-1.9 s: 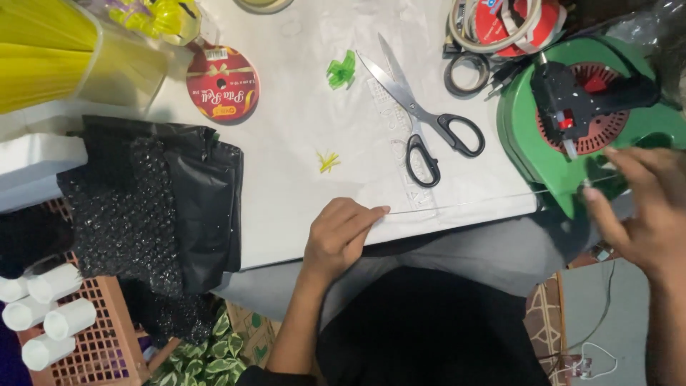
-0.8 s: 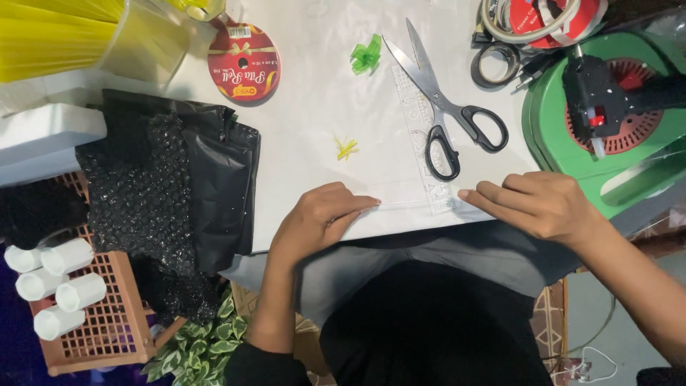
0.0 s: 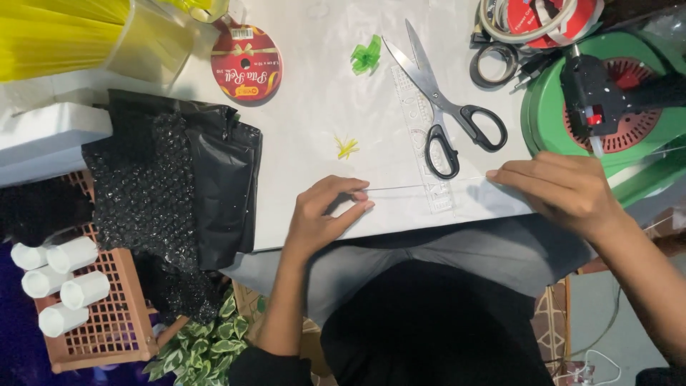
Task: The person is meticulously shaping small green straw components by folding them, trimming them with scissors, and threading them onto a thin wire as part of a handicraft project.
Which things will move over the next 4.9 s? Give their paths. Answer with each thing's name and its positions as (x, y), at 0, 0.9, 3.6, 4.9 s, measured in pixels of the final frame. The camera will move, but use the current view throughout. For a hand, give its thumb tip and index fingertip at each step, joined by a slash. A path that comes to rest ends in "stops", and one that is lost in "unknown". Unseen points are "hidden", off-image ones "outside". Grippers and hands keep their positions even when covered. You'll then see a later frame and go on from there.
thin metal wire: (461, 181) (470, 179) (476, 172) (477, 175)
left hand: (371, 204)/(367, 187) (355, 190)/(360, 188) (353, 178)/(360, 179) (354, 179)/(362, 179)
right hand: (506, 177)/(496, 174) (524, 172)/(520, 169) unknown

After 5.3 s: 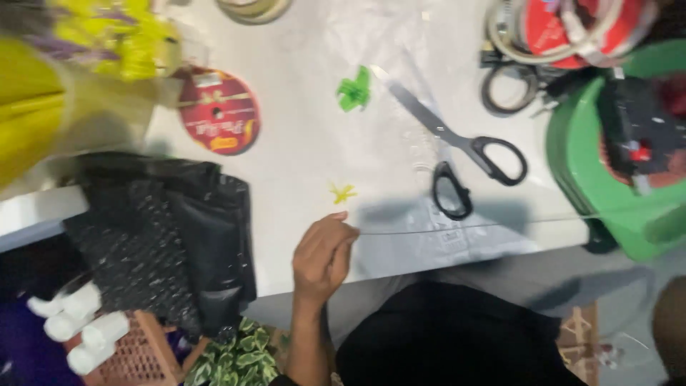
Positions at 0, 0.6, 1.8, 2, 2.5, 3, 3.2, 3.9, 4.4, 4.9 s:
thin metal wire: (495, 225) (486, 223) (477, 213) (477, 214) (479, 215) (483, 213) (484, 212) (484, 215) (452, 224) (468, 216)
left hand: (351, 234)/(359, 231) (348, 231)/(351, 230) (345, 235)/(345, 234) (342, 236)/(344, 236) (346, 229)/(346, 232) stops

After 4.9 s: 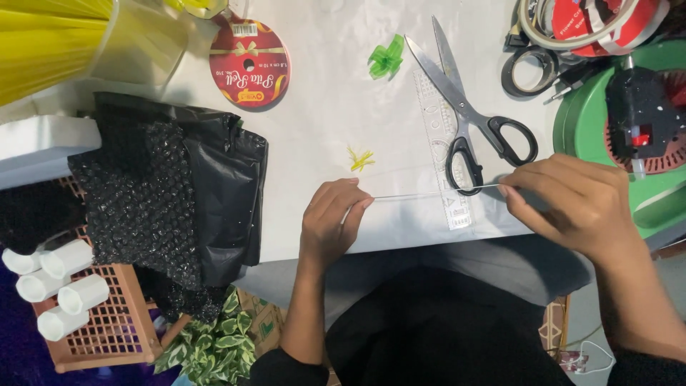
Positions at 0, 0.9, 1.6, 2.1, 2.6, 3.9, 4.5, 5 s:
left hand: (364, 196)/(366, 201) (360, 200)/(358, 182) (350, 202)/(349, 182) (347, 202)/(348, 182) (343, 199)/(346, 180) (343, 199)/(344, 180) (359, 196)/(359, 187) (360, 190)/(360, 188)
right hand: (503, 184)/(508, 184) (512, 186)/(518, 187) (513, 185)/(518, 189) (513, 185)/(518, 187) (515, 184)/(521, 187) (516, 180)/(523, 182) (518, 181)/(521, 183) (512, 182)/(514, 188)

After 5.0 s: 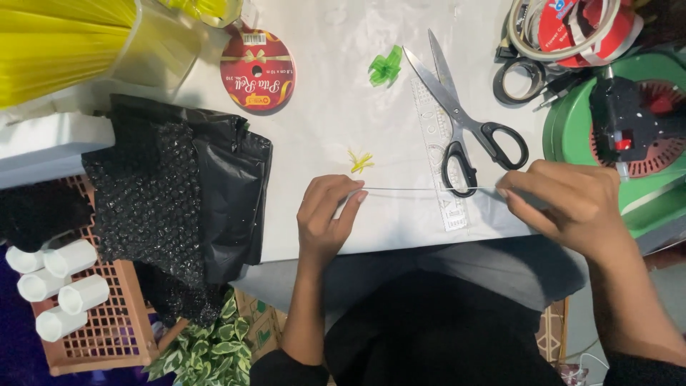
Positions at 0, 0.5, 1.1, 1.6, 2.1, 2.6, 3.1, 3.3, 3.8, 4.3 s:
thin metal wire: (480, 189) (474, 190) (463, 192) (455, 193) (460, 191) (456, 193) (440, 198) (432, 198) (419, 201) (418, 201)
left hand: (360, 190)/(360, 188) (358, 194)/(363, 198) (359, 196)/(364, 200) (361, 195)/(366, 200) (344, 195)/(353, 188) (371, 206)/(367, 197) (370, 199)/(369, 204) (371, 200)/(370, 205) (376, 204)/(376, 204) (378, 204)/(378, 204)
right hand: (505, 182)/(507, 189) (496, 185)/(502, 189) (483, 186)/(487, 191) (474, 189)/(477, 190) (481, 185)/(484, 190) (480, 190)/(478, 193) (463, 195)/(464, 196) (454, 199)/(454, 195) (427, 201)/(428, 200) (428, 199)/(431, 200)

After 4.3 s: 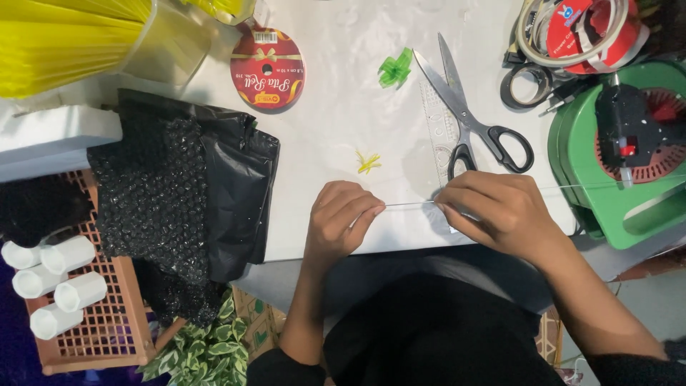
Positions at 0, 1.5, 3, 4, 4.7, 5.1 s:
thin metal wire: (424, 203) (415, 202) (425, 200) (436, 196) (470, 187) (482, 183)
left hand: (383, 205)/(383, 205) (381, 205)/(382, 206) (381, 204)/(383, 206) (373, 200)/(375, 204) (366, 195)/(371, 200) (363, 193)/(366, 196)
right hand: (435, 201)/(437, 201) (427, 200)/(428, 202) (436, 199)/(438, 198) (454, 195)/(457, 193) (495, 187)/(500, 185) (511, 186)/(515, 181)

